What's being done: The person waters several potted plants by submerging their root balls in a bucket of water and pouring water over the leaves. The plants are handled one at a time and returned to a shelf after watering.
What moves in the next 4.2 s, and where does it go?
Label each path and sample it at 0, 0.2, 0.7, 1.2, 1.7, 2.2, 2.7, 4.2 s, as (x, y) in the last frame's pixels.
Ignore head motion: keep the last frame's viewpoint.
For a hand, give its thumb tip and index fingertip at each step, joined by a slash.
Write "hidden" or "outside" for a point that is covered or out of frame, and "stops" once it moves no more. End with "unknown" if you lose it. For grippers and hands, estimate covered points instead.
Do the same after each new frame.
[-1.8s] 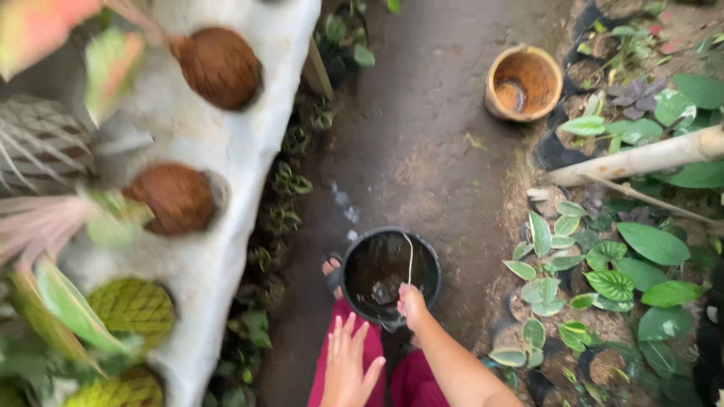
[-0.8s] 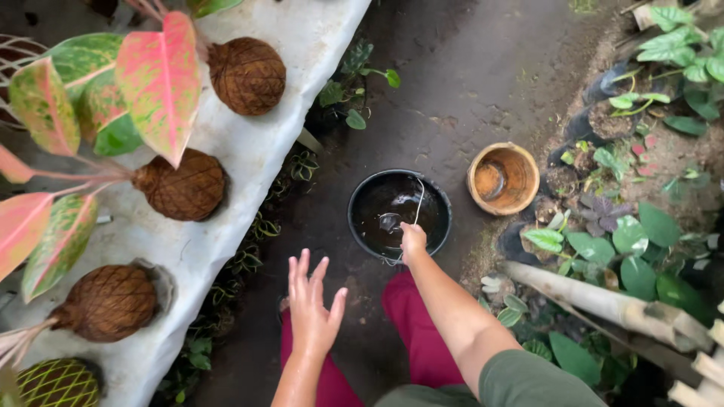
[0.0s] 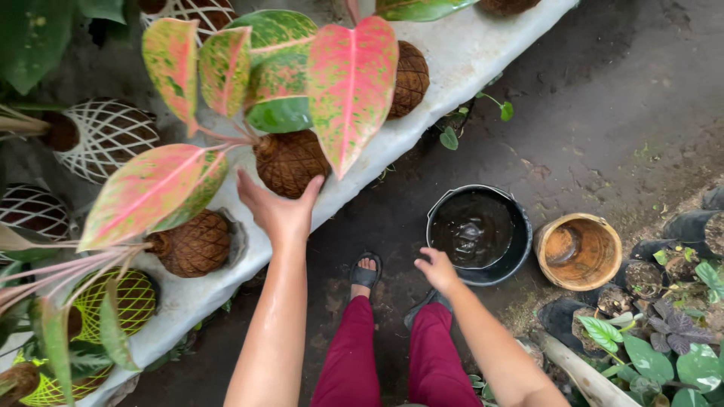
pink-leaved plant in brown fiber ball: (292, 162) (296, 144) (307, 141) (428, 274) (469, 263) (469, 258) (465, 251) (469, 248)
clear plastic cup: hidden hidden hidden hidden hidden (473, 279) (477, 259) (481, 254)
left hand: (319, 177)/(234, 166) (330, 164)/(256, 135) (334, 160)/(266, 121) (431, 296)/(423, 251) (464, 281)/(464, 244) (464, 269)/(464, 236) (467, 266)/(463, 241) (460, 251)/(461, 241)
right hand: (416, 262)/(421, 249) (388, 291)/(394, 279) (394, 312)/(399, 301) (440, 318)/(446, 305) (462, 294)/(467, 278) (470, 302)/(473, 283) (478, 273)/(484, 255) (470, 262)/(487, 251)

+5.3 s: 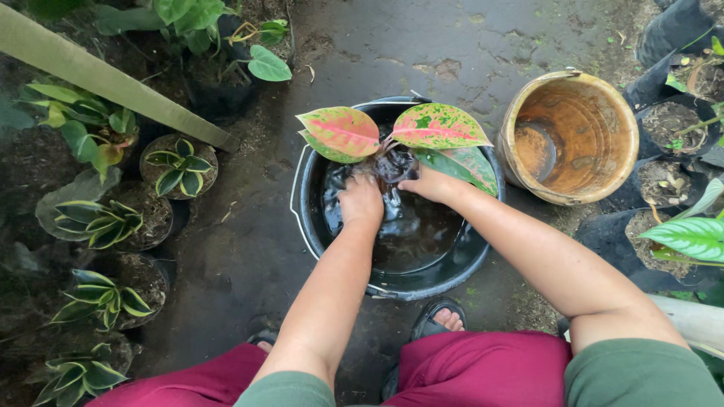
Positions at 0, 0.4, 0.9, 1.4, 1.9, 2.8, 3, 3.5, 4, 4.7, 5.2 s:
clear plastic cup: (396, 168) (407, 175) (420, 196) (404, 177) (421, 194) (411, 189) (415, 195) (421, 199) (407, 192) (417, 201) (411, 194)
right hand: (400, 186)/(410, 148) (392, 180)/(397, 158) (417, 206)/(421, 168) (392, 181)/(396, 157) (415, 206)/(421, 177) (395, 181)/(401, 184) (403, 179)/(404, 172) (417, 215)/(418, 180) (394, 183)/(397, 172) (417, 220)/(419, 186) (397, 187)/(408, 190)

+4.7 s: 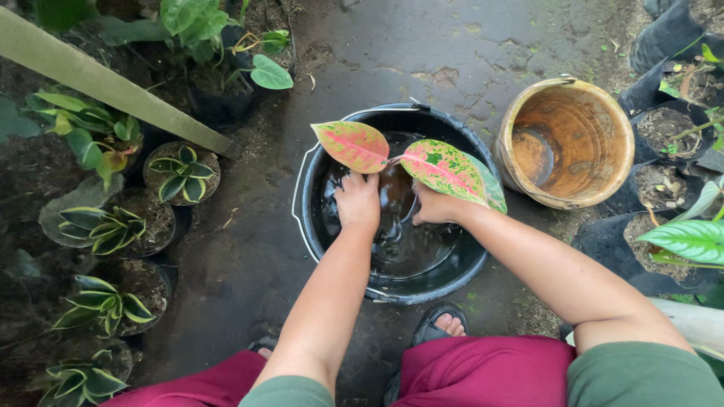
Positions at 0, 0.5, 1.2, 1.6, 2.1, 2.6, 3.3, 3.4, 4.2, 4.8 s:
pink-leaved plant in brown fiber ball: (387, 185) (385, 183) (385, 185) (383, 184) (388, 191) (390, 194) (397, 171) (395, 160) (390, 172) (382, 172)
clear plastic cup: (417, 203) (412, 197) (413, 206) (411, 207) (413, 257) (413, 257) (413, 257) (413, 257) (415, 248) (440, 203)
left hand: (368, 191)/(370, 171) (369, 190)/(373, 171) (367, 190)/(370, 175) (367, 191)/(371, 173) (371, 201)/(367, 175) (380, 187)/(370, 167) (384, 175)/(359, 156) (387, 168)/(377, 147) (374, 167)/(371, 152) (367, 169)/(361, 155)
right hand: (417, 223)/(418, 189) (396, 191)/(407, 193) (409, 228)/(414, 191) (396, 197)/(401, 188) (394, 204)/(406, 179) (385, 195)/(398, 167) (399, 185)/(402, 131) (403, 182)/(406, 113) (423, 257)/(394, 232) (458, 222)/(436, 183)

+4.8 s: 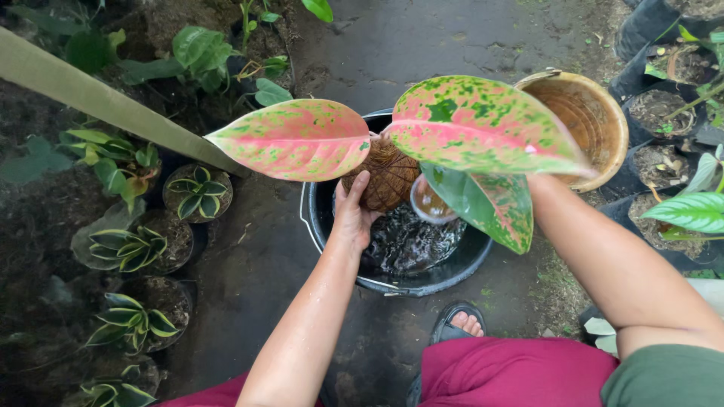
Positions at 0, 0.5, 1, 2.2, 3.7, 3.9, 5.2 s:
pink-leaved plant in brown fiber ball: (380, 175) (394, 187) (396, 188) (382, 184) (395, 185) stops
clear plastic cup: (436, 198) (426, 169) (412, 130) hidden (408, 147) (412, 153) (432, 184)
left hand: (365, 173)/(360, 162) (376, 184)/(368, 172) (379, 185)/(374, 172) (367, 185)/(359, 174) (374, 187)/(364, 172) (375, 187)/(362, 172) (367, 184)/(363, 175)
right hand: (456, 216)/(431, 180) (436, 183)/(425, 142) (436, 174)/(429, 141) (427, 215)/(423, 206) (427, 169)/(428, 132) (427, 169)/(426, 133) (431, 178)/(433, 156)

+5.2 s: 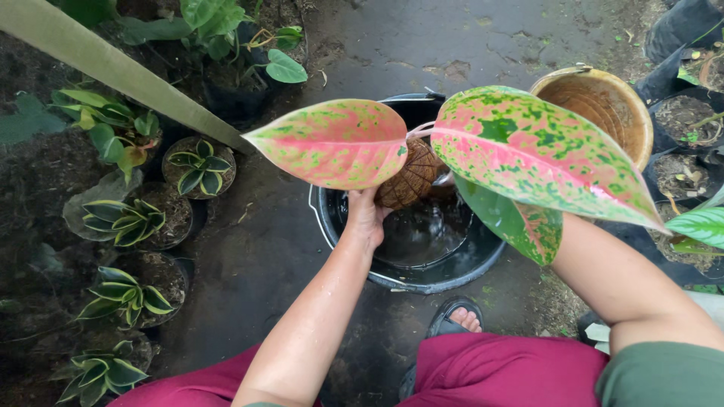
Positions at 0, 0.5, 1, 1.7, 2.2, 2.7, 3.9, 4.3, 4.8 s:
pink-leaved plant in brown fiber ball: (404, 173) (393, 171) (407, 176) (411, 178) (399, 172) (402, 159) (416, 154) (415, 155) (403, 142)
clear plastic cup: (445, 175) (443, 153) (440, 106) (446, 113) (437, 177) (432, 207) (462, 79) (457, 77) (441, 160)
left hand: (378, 171)/(373, 161) (371, 168)/(367, 158) (390, 170)/(382, 161) (396, 175)/(382, 161) (375, 171)/(373, 163) (381, 155)/(368, 142) (389, 159)/(385, 146) (392, 161)/(387, 147) (374, 158)/(369, 141)
right hand: (443, 169)/(447, 146) (437, 159)/(437, 128) (447, 128)/(453, 97) (468, 99)/(464, 87) (455, 171)/(450, 165) (441, 222)/(419, 203) (482, 115)/(481, 89) (484, 113)/(479, 95) (442, 175)/(439, 169)

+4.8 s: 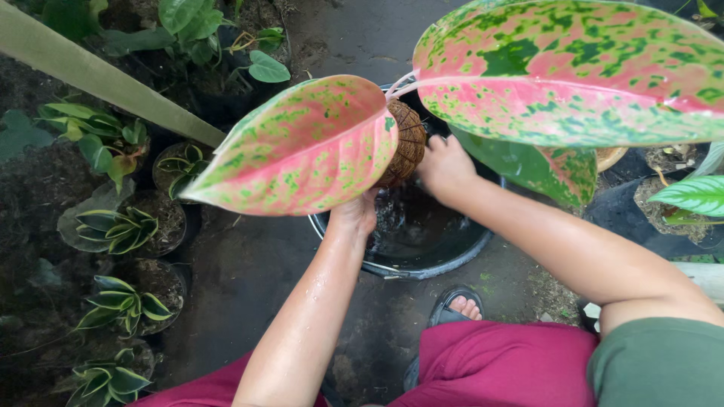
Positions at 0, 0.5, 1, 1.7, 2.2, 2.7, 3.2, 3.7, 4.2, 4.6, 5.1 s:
pink-leaved plant in brown fiber ball: (387, 146) (383, 148) (390, 156) (399, 163) (396, 161) (399, 139) (423, 161) (416, 159) (415, 130) (419, 145) (429, 144)
clear plastic cup: (419, 160) (419, 200) (419, 168) (420, 80) (442, 142) (463, 202) stops
left hand: (358, 163)/(354, 147) (353, 161)/(352, 146) (357, 166)/(360, 151) (368, 170)/(371, 156) (369, 174)/(366, 159) (365, 154)/(358, 135) (387, 155)/(387, 145) (422, 157)/(364, 117) (445, 178)/(381, 89) (444, 189)/(393, 112) (458, 213)/(388, 79)
right hand: (429, 175)/(426, 170) (431, 213)/(408, 195) (455, 135)/(448, 89) (453, 135)/(454, 89) (461, 128)/(464, 82) (475, 125)/(473, 83) (487, 115)/(462, 101) (481, 110)/(441, 107) (478, 88)/(429, 108) (453, 158)/(432, 89) (456, 165)/(455, 86)

